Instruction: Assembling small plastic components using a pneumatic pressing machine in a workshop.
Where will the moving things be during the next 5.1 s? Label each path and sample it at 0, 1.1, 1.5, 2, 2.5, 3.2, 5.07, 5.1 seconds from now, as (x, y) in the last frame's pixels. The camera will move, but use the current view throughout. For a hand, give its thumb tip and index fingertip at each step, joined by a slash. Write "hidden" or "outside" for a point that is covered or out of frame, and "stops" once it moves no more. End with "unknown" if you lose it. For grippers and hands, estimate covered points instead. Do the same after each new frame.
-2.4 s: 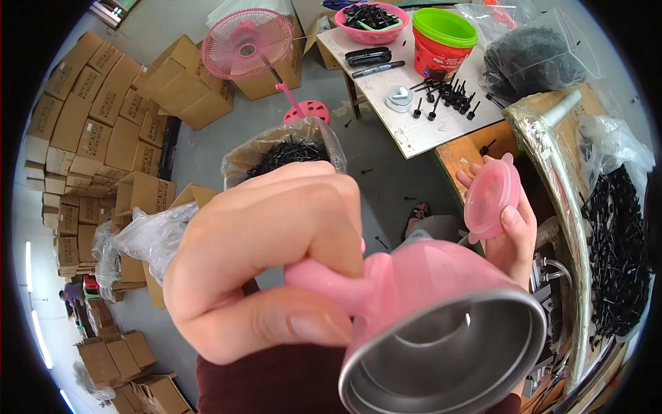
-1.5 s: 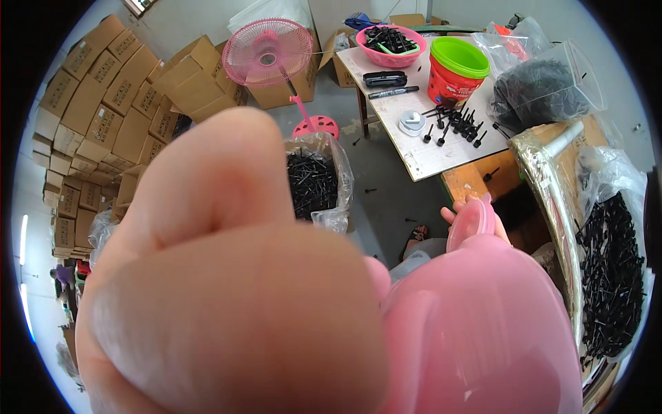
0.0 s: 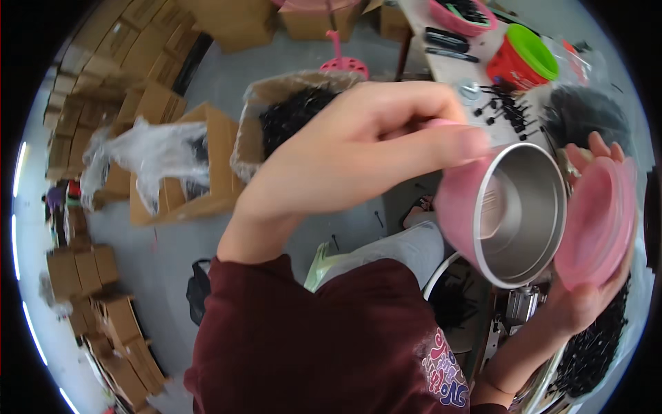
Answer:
pink steel-lined cup: (502, 212) (439, 61) (457, 59) (468, 58) stops
pink cup lid: (596, 223) (448, 45) (466, 47) (478, 50) stops
white mesh basket: (455, 300) (455, 300) (455, 300) (455, 300) (444, 300) (444, 305) (491, 364) (491, 364)
left hand: (466, 146)/(447, 161) (400, 37)/(404, 56) (436, 41)/(435, 54) (431, 40)/(420, 36) (430, 279)/(453, 273) (397, 306)/(415, 305) (463, 367)/(486, 372) (472, 367)/(495, 373)
right hand: (579, 271)/(612, 146) (471, 264)/(519, 218) (462, 320)/(489, 295) (438, 327)/(455, 320) (412, 314)/(413, 311) (426, 357)/(435, 357) (596, 364)/(597, 359) (593, 360)/(595, 355)

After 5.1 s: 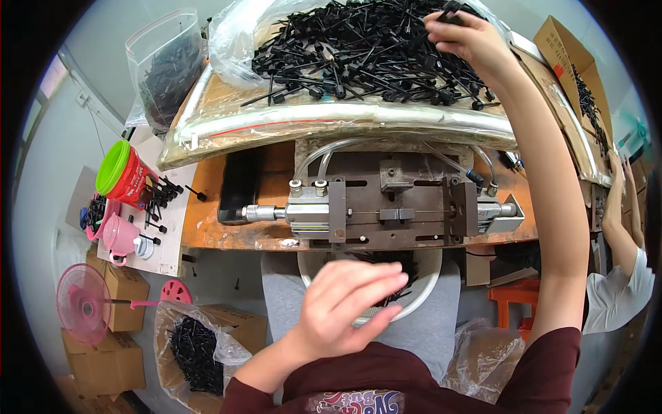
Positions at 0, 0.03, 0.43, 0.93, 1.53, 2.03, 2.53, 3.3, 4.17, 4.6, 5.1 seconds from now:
bunch of black plastic stems: (447, 18) (438, 25) (440, 41) (445, 220) (484, 227) (482, 236) (503, 219) (448, 265) (466, 249) (474, 232) hidden
black plastic stem: hidden hidden hidden (423, 258) (394, 211) (395, 207) hidden hidden hidden hidden hidden
black plastic stem: hidden hidden hidden hidden hidden hidden hidden hidden hidden (403, 230) (395, 209)
left hand: (392, 310)/(399, 281) (393, 299)/(399, 270) (385, 255)/(381, 216) (403, 286)/(410, 252) (394, 266)/(396, 251) (390, 263)/(395, 245) (399, 282)/(399, 259) (424, 298)/(427, 262) (397, 267)/(402, 244) (396, 279)/(404, 255) (392, 266)/(395, 246)
right hand: (430, 24)/(426, 25) (425, 32)/(420, 31) (460, 23)/(449, 20) (463, 185)/(450, 186) (515, 198)/(500, 193) (511, 207)/(497, 205) (511, 220)/(512, 203) (440, 258)/(445, 245) (447, 257)/(455, 249) (446, 256)/(469, 221) (445, 262)/(464, 246)

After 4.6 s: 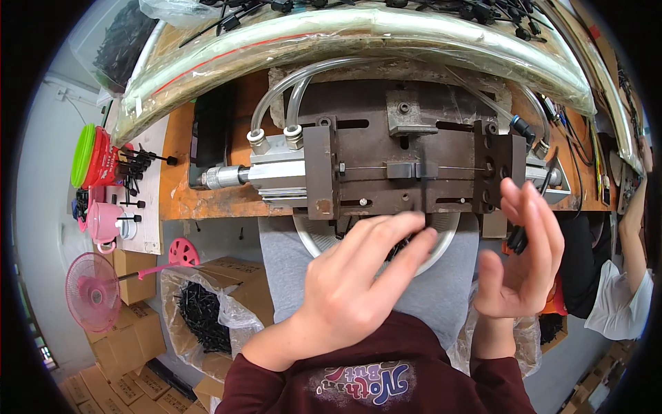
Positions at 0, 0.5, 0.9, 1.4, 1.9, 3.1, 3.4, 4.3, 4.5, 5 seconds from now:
black plastic stem: (423, 191) (413, 158) (411, 184) hidden hidden hidden hidden hidden hidden hidden
black plastic stem: hidden (519, 213) (442, 185) (410, 157) hidden hidden hidden hidden hidden hidden
black plastic stem: hidden hidden hidden outside (399, 133) (415, 155) hidden hidden hidden hidden
bunch of black plastic stems: hidden hidden hidden hidden hidden hidden (516, 165) (513, 269) (505, 275) (512, 277)
black plastic stem: hidden hidden hidden hidden hidden hidden hidden (412, 157) (414, 170) hidden
left hand: (411, 261)/(424, 234) (406, 240)/(411, 214) outside outside (387, 214)/(395, 158) (425, 241)/(432, 205) (438, 224)/(436, 187) (412, 233)/(412, 210) (432, 262)/(434, 227) (416, 254)/(418, 233)
right hand: (483, 244)/(523, 202) (477, 246)/(509, 233) (440, 240)/(447, 223) (424, 232)/(419, 217) outside unknown

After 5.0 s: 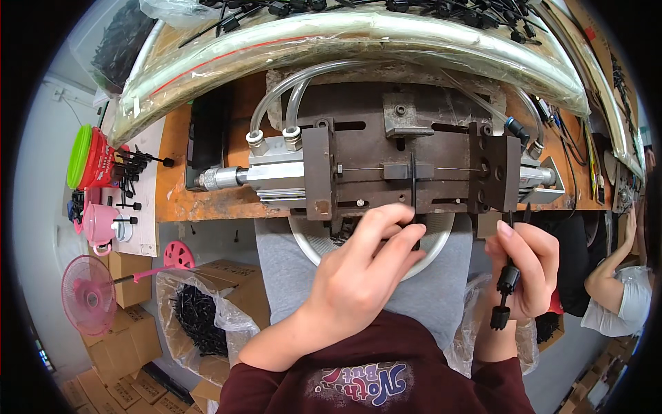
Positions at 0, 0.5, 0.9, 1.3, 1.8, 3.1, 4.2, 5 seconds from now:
bunch of black plastic stems: (507, 274) (504, 276) (487, 275) hidden hidden hidden hidden hidden
black plastic stem: (414, 191) (408, 161) (409, 186) hidden hidden hidden hidden hidden
black plastic stem: hidden hidden hidden (409, 174) (408, 158) hidden hidden hidden
black plastic stem: hidden hidden hidden (530, 241) (476, 236) (410, 160) (429, 269) (434, 271)
left hand: (412, 254)/(414, 233) (405, 232)/(408, 211) (436, 287)/(444, 250) (402, 253)/(417, 228) (401, 235)/(408, 212) (391, 297)/(388, 276) (393, 335)/(406, 316) (399, 332)/(407, 315)
right hand: (477, 244)/(494, 226) (468, 244)/(494, 223) (472, 229)/(493, 211) (486, 277)/(521, 198) (456, 267)/(475, 247) (414, 233)/(416, 218) (442, 247)/(420, 241) (461, 234)/(437, 244)

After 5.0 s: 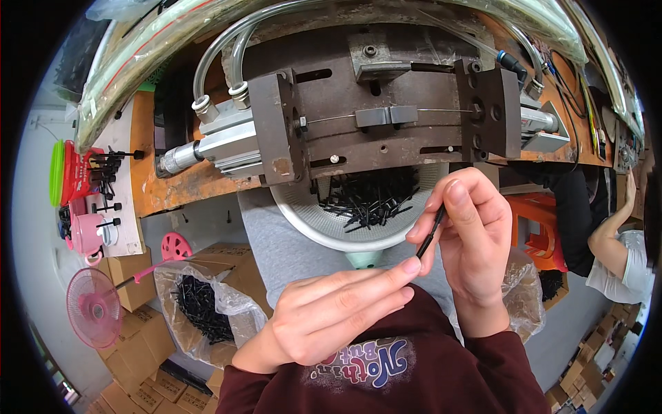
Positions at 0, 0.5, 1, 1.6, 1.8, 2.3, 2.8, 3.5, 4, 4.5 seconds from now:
black plastic stem: (430, 233) (424, 236) (425, 235) (430, 225) (427, 197) (387, 100) (386, 106) hidden hidden hidden
left hand: (396, 305)/(402, 286) (392, 303)/(400, 282) (393, 302)/(400, 280) (396, 294)/(407, 271) (395, 281)/(404, 255) (390, 182)/(388, 169) (402, 193)/(392, 183) (219, 373)/(219, 374) (265, 249)/(263, 187) (281, 246)/(268, 223)
right hand: (458, 186)/(431, 199) (448, 200)/(429, 203) (446, 202)/(427, 204) (448, 193)/(429, 195) (444, 189)/(430, 163) (487, 275)/(486, 225) (494, 309)/(493, 251) (490, 287)/(481, 249) (487, 247)/(488, 216) outside

